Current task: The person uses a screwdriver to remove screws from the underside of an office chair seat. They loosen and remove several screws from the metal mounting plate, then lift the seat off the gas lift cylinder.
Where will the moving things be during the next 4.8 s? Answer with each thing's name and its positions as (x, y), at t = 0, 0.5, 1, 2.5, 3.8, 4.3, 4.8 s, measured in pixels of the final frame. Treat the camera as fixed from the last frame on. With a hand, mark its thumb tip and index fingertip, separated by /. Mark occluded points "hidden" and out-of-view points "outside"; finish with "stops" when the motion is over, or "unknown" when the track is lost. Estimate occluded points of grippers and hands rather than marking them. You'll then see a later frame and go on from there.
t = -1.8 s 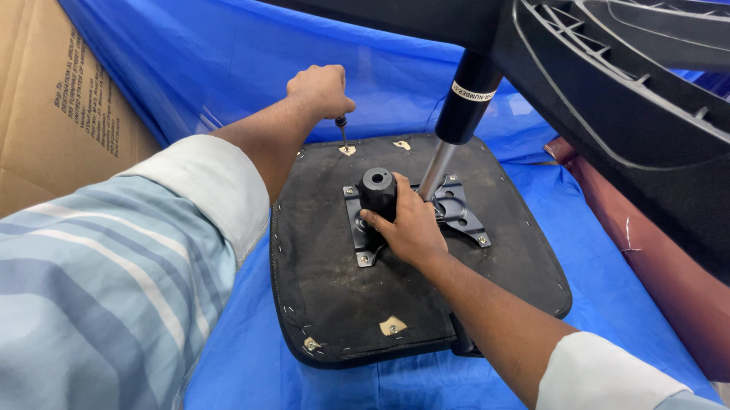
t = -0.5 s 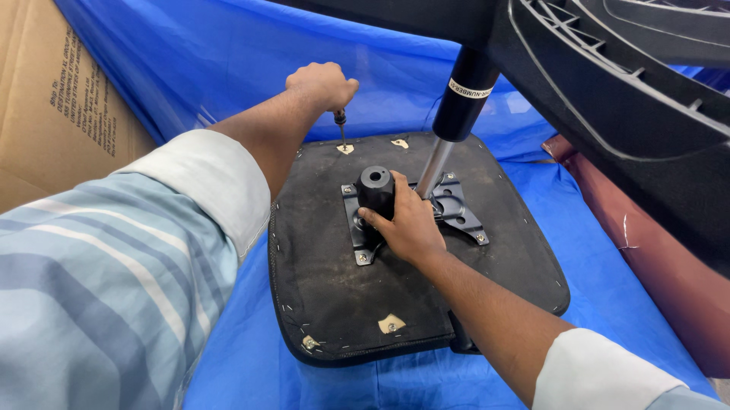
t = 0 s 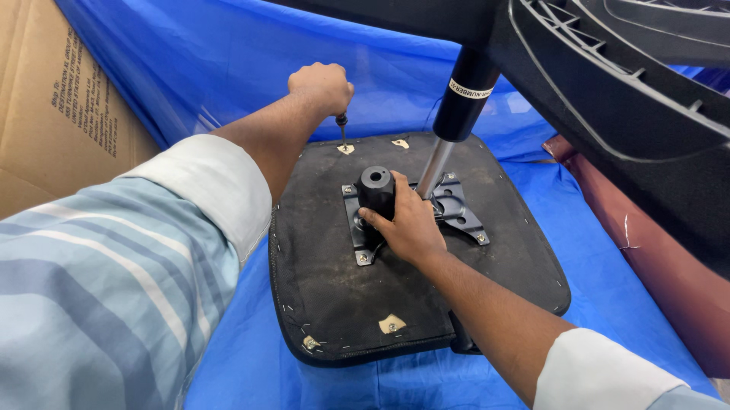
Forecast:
left hand: (348, 91)/(337, 90) (346, 98)/(337, 99) (345, 104)/(336, 96) (344, 100)/(331, 95) (346, 94)/(334, 88) (346, 108)/(336, 91) (347, 110)/(337, 92)

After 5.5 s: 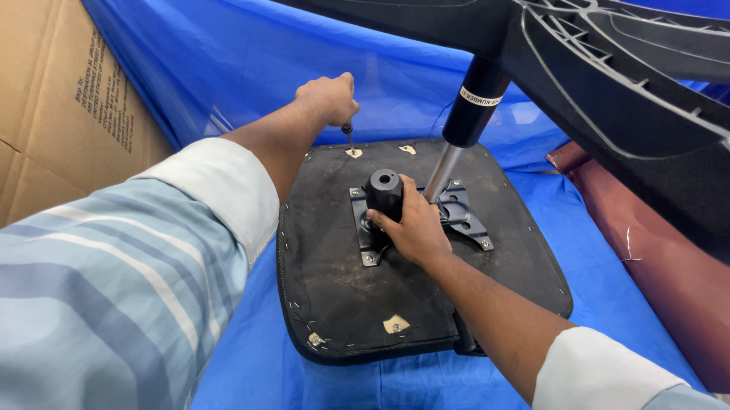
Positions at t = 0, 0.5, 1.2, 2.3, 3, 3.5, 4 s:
clear-handled screwdriver: (347, 128) (351, 124) (351, 125) (350, 128) (345, 231) (341, 251) (342, 249)
left hand: (353, 108)/(343, 94) (354, 112)/(345, 95) (359, 107)/(349, 93) (354, 109)/(349, 104) (353, 232)/(354, 227) (359, 292)/(358, 281) (361, 289)/(359, 279)
right hand: (371, 213)/(397, 177) (371, 213)/(400, 176) (371, 212)/(398, 176) (371, 213)/(398, 176) (370, 216)/(398, 179) (396, 223)/(409, 186) (476, 261)/(470, 254)

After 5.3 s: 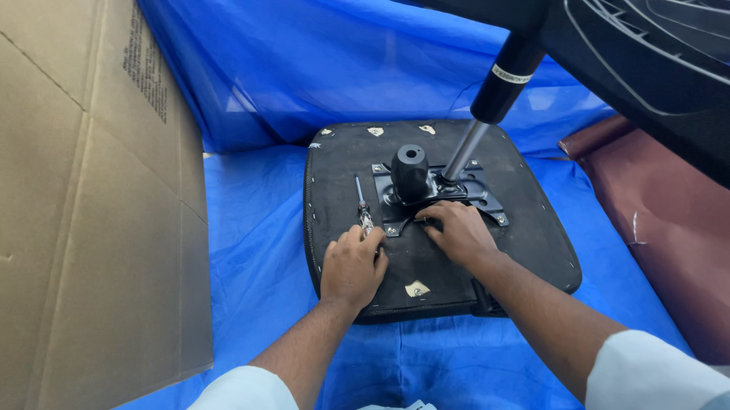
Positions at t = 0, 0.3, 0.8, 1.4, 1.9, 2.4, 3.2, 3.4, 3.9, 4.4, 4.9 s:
clear-handled screwdriver: (364, 213) (359, 215) (361, 217) (434, 224) (561, 258) (537, 218) hidden hidden hidden hidden hidden
small metal screw: (424, 222) (416, 229) (439, 217) (521, 231) (543, 214) (550, 203) hidden hidden hidden hidden hidden
left hand: (381, 252)/(380, 239) (377, 253)/(375, 239) (379, 253)/(377, 240) (451, 257)/(454, 237) (587, 263)/(576, 240) (560, 224)/(539, 217) (525, 210)/(512, 205) (517, 211)/(505, 205) (518, 194)/(505, 187) (515, 168)/(499, 163) (507, 156)/(490, 154)
right hand: (425, 231)/(417, 217) (419, 232)/(418, 226) (441, 219)/(437, 216) (523, 236)/(515, 217) (539, 226)/(526, 208) (550, 210)/(538, 200) (479, 107)/(474, 104) (473, 108)/(469, 106) (471, 98)/(466, 96) (452, 83)/(446, 82) (432, 77)/(422, 74)

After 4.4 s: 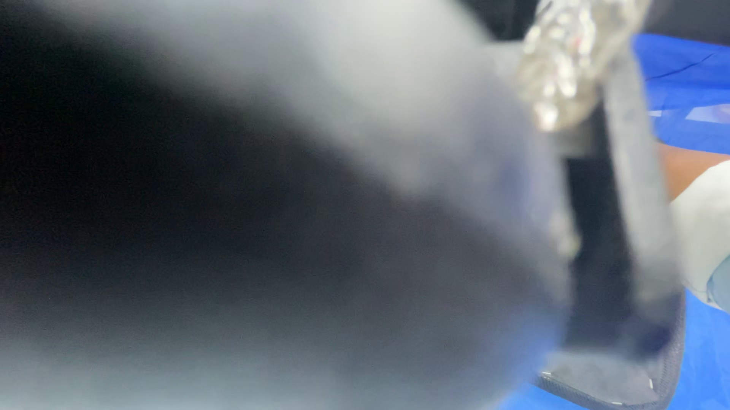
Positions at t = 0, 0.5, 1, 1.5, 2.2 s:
left hand: (468, 266)/(468, 252) (498, 244)/(492, 233) (511, 220)/(504, 215) (515, 205)/(506, 198) (522, 213)/(511, 205)
right hand: (522, 128)/(522, 124) (496, 119)/(491, 114) (511, 121)/(508, 117) (508, 119)/(511, 118) (514, 114)/(520, 117)

